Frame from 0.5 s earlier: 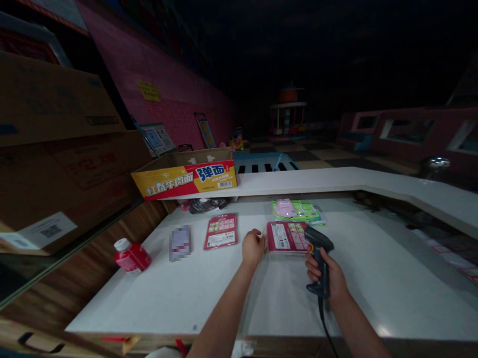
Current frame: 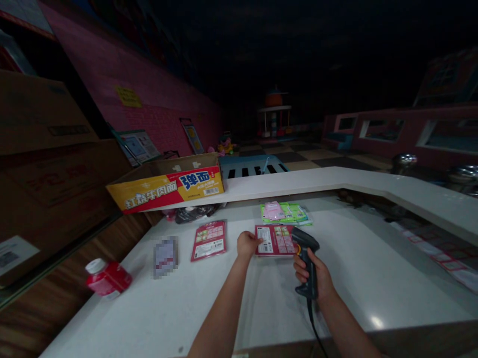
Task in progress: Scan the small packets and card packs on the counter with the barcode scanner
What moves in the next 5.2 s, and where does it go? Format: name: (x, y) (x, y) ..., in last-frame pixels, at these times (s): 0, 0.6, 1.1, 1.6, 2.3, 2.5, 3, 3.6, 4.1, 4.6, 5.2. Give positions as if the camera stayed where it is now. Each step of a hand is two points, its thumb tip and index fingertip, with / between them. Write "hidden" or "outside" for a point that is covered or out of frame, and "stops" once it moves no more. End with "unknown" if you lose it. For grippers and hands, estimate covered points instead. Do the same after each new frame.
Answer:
black barcode scanner: (307, 256) (306, 260) (281, 264) (273, 268) (292, 259) (304, 259) (306, 258) (307, 260) (307, 258) stops
red card pack: (276, 240) (238, 220) (224, 224) (225, 224) (226, 225) (226, 226) (210, 237) (207, 244) stops
left hand: (262, 241)/(255, 241) (244, 240)/(242, 239) (236, 242)/(234, 239) (237, 243)/(235, 239) (236, 244)/(235, 240) (237, 243)/(236, 240) (222, 246)/(218, 247) (214, 256)/(216, 264) (215, 259)/(217, 253) (246, 248)/(249, 245) (263, 241)/(257, 240)
right hand: (305, 249)/(303, 260) (309, 257)/(297, 260) (270, 264)/(272, 265) (259, 268)/(266, 274) (280, 257)/(283, 260) (301, 253)/(295, 256) (304, 255)/(298, 258) (305, 256)/(298, 257) (305, 255)/(299, 257) (306, 251)/(301, 257) (307, 250)/(303, 260)

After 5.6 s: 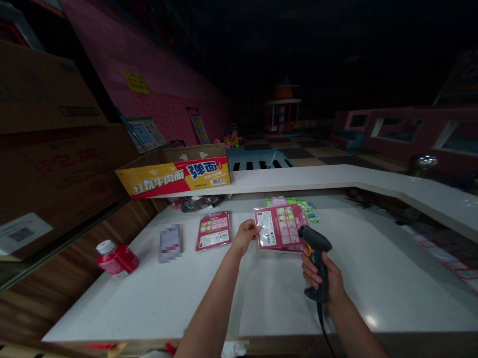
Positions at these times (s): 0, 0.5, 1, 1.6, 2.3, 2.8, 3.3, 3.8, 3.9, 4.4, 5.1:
black barcode scanner: (317, 256) (305, 260) (281, 263) (292, 257) (310, 255) (311, 256) (312, 256) (312, 255) (313, 255) (316, 254) (318, 253)
red card pack: (280, 227) (236, 214) (235, 216) (236, 215) (220, 224) (210, 234) stops
left hand: (264, 227)/(259, 229) (245, 235)/(242, 230) (243, 235)/(240, 230) (243, 235)/(240, 229) (228, 238)/(225, 237) (215, 242)/(215, 251) (224, 250)/(227, 238) (222, 248)/(226, 242) (222, 248)/(226, 240) (268, 234)/(261, 233) (270, 236)/(263, 235)
right hand: (320, 251)/(308, 255) (305, 255)/(295, 259) (269, 259)/(277, 274) (283, 254)/(284, 260) (309, 251)/(304, 256) (310, 252)/(306, 256) (310, 252)/(306, 255) (311, 252)/(305, 253) (312, 251)/(307, 253) (315, 248)/(310, 253) (320, 249)/(311, 254)

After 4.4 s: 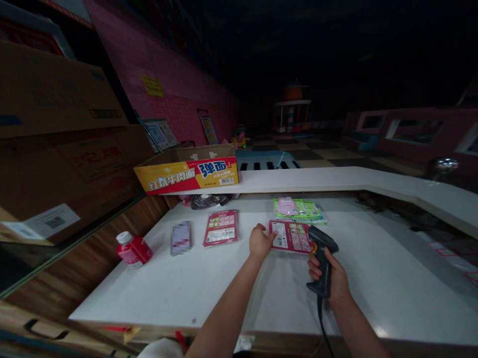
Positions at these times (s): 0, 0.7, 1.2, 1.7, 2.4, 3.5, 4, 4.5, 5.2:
black barcode scanner: (323, 255) (325, 254) (321, 259) (302, 262) (295, 264) (316, 259) (317, 258) (318, 257) (321, 255)
red card pack: (290, 236) (289, 237) (259, 212) (245, 214) (245, 216) (220, 228) stops
left hand: (275, 233)/(268, 232) (277, 235)/(270, 234) (260, 232)/(255, 228) (255, 234)/(251, 230) (254, 236)/(250, 230) (229, 235)/(224, 236) (226, 243)/(224, 247) (232, 243)/(232, 237) (278, 239)/(268, 234)
right hand: (322, 248)/(316, 253) (327, 249)/(318, 254) (325, 255)/(311, 257) (295, 256)/(292, 260) (283, 262)/(287, 270) (316, 252)/(309, 258) (317, 253)/(309, 256) (317, 252)/(309, 255) (322, 248)/(315, 256)

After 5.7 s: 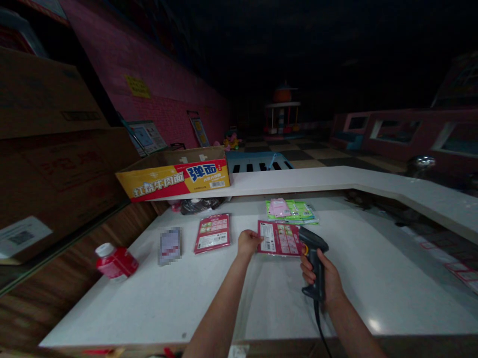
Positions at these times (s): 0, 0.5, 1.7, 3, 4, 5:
black barcode scanner: (314, 256) (314, 260) (290, 268) (310, 258) (312, 257) (312, 254)
red card pack: (279, 238) (255, 220) (235, 221) (209, 236) stops
left hand: (266, 238)/(258, 239) (254, 239)/(250, 234) (249, 241)/(244, 236) (217, 240)/(213, 248) (220, 248)/(221, 242) (266, 243)/(258, 237)
right hand: (316, 249)/(307, 258) (317, 257)/(304, 259) (277, 265)/(282, 270) (308, 252)/(304, 258) (310, 251)/(305, 255) (311, 246)/(306, 255)

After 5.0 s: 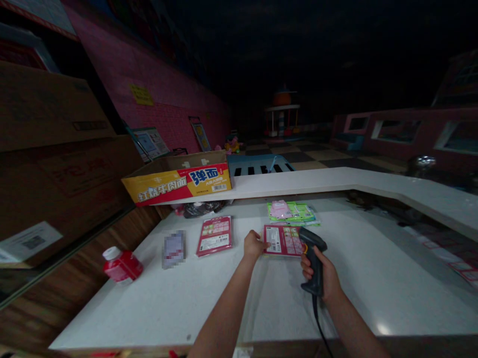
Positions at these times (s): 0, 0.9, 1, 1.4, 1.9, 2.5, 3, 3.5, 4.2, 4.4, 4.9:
black barcode scanner: (314, 256) (314, 261) (313, 261) (307, 263) (285, 271) (300, 259) (310, 258) stops
red card pack: (284, 240) (272, 225) (258, 217) (233, 227) (232, 228) (235, 226) (239, 225) (210, 235) (216, 237) stops
left hand: (268, 246)/(260, 239) (262, 244)/(255, 239) (257, 241)/(250, 235) (251, 245)/(243, 238) (252, 244)/(243, 236) (251, 245)/(243, 237) (251, 246)/(244, 239) (220, 243)/(213, 245) (224, 254)/(223, 249) (226, 254)/(229, 245) (224, 252)/(227, 243)
right hand: (312, 247)/(307, 256) (319, 257)/(305, 259) (317, 258)/(304, 260) (303, 256)/(295, 261) (272, 269)/(279, 276) (292, 253)/(290, 256) (308, 253)/(302, 257) (309, 254)/(302, 258) (309, 254)/(304, 258) stops

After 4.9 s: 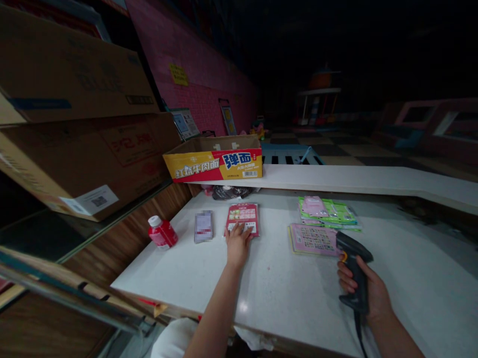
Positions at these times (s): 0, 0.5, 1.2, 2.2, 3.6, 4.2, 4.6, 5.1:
black barcode scanner: (355, 264) (355, 261) (355, 259) (357, 261) (328, 267) (345, 265) stops
light pink sticker packet: (315, 240) (315, 240) (319, 237) (294, 212) (270, 212) (270, 219) (246, 222) (245, 221)
left hand: (250, 236)/(253, 228) (262, 236)/(266, 231) (297, 237)/(289, 230) (281, 232)/(276, 225) (273, 233)/(269, 227) (270, 233)/(266, 227) (245, 229)/(243, 232) (251, 242)/(254, 234)
right hand: (352, 258)/(345, 260) (354, 253)/(347, 256) (357, 252)/(346, 256) (358, 252)/(346, 255) (315, 264)/(317, 266) (341, 257)/(332, 261) stops

